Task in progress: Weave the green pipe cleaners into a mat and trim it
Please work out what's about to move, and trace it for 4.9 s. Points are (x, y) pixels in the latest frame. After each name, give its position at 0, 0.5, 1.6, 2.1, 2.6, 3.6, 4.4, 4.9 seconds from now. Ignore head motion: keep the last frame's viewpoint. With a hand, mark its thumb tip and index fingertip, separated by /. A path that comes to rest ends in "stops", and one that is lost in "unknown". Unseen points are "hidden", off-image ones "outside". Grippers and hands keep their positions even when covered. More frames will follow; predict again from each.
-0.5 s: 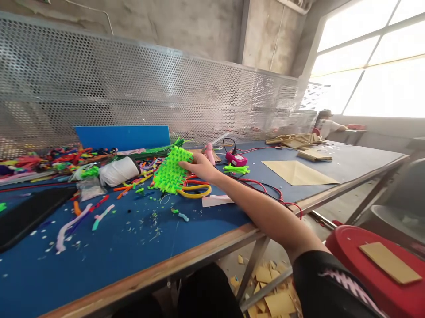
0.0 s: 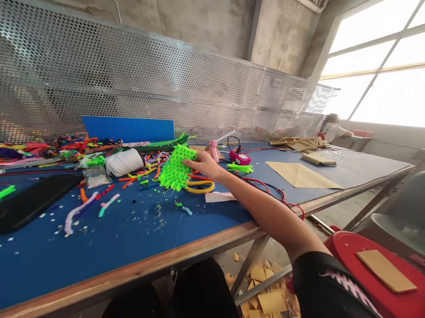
green woven pipe cleaner mat: (177, 169) (164, 178) (159, 199) (160, 199) (165, 198) (163, 207) (157, 185) (157, 178)
right hand: (180, 162)/(184, 166) (168, 175)/(173, 175) (169, 179)/(170, 179) (166, 174)/(167, 174) (168, 171)/(169, 177) (165, 181)/(167, 184) (169, 173)/(174, 175) (171, 165)/(175, 163)

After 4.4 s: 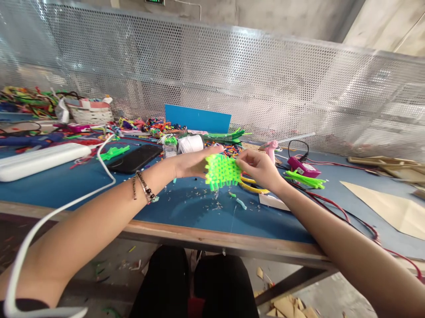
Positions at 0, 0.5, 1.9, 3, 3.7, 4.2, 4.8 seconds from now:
green woven pipe cleaner mat: (222, 171) (225, 164) (218, 142) (225, 147) stops
left hand: (227, 156)/(228, 169) (221, 149)/(233, 154) (235, 164)/(229, 160) (240, 165)/(234, 164) (239, 170)/(233, 170) (233, 163)/(230, 163) (236, 167)/(231, 165)
right hand: (235, 163)/(238, 166) (241, 156)/(243, 155) (237, 160)/(239, 164) (232, 169)/(237, 170) (234, 166)/(239, 172) (235, 164)/(239, 166) (237, 163)/(237, 166)

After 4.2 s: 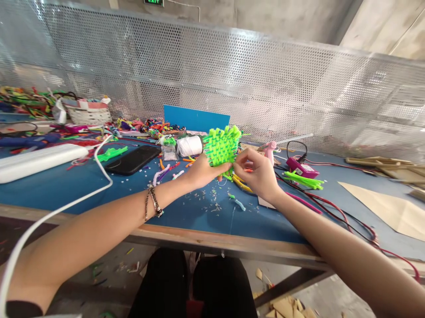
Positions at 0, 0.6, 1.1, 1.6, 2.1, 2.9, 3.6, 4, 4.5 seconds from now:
left hand: (231, 165)/(229, 164) (234, 168)/(230, 166) (229, 171)/(229, 171) (227, 161)/(231, 156) (229, 165)/(231, 162) (228, 164)/(233, 159) (230, 159)/(233, 157) stops

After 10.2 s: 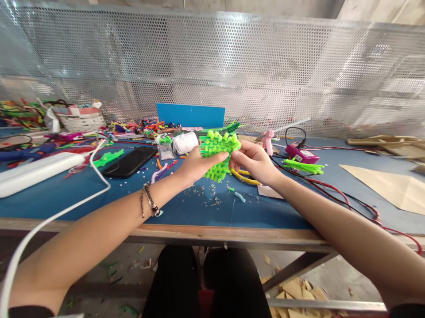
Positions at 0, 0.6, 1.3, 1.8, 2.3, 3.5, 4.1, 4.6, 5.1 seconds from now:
green woven pipe cleaner mat: (218, 154) (217, 155) (218, 154) (219, 158) (219, 157) (221, 163) stops
left hand: (230, 154)/(227, 153) (226, 151)/(224, 151) (226, 150)/(225, 151) (229, 154)/(227, 154) (228, 155)/(226, 155) (236, 162)/(229, 161) (238, 164)/(229, 167) (236, 167)/(230, 161) (235, 162)/(228, 160)
right hand: (230, 153)/(232, 159) (223, 158)/(231, 153) (229, 151)/(233, 153) (231, 153)/(238, 157) (231, 152)/(237, 158) (228, 160)/(233, 164) (237, 162)/(238, 167) (230, 161)/(240, 169) (240, 147)/(243, 164)

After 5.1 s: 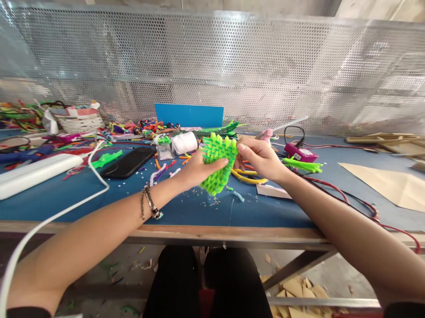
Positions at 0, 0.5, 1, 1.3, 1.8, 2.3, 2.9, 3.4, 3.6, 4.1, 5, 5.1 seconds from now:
green woven pipe cleaner mat: (218, 163) (217, 165) (217, 160) (226, 175) (217, 177) (215, 176) (216, 173) (215, 171) (215, 172) (214, 176) (213, 172) (212, 171)
left hand: (233, 162)/(226, 160) (232, 165)/(225, 161) (228, 158)/(225, 157) (224, 150)/(226, 148) (226, 160)/(223, 156) (224, 158)/(223, 156) (222, 156)/(221, 144) (222, 149)/(220, 150) (222, 149)/(223, 151) (226, 154)/(224, 158) (225, 154)/(220, 152) (225, 154)/(220, 152)
right hand: (238, 147)/(241, 164) (231, 152)/(241, 170) (232, 147)/(233, 140) (229, 150)/(228, 151) (226, 155)/(228, 154) (224, 159)/(227, 159) (223, 155)/(226, 147) (227, 155)/(222, 160) (227, 153)/(225, 153) (225, 161)/(237, 172) (225, 157)/(226, 160) (224, 157)/(226, 158)

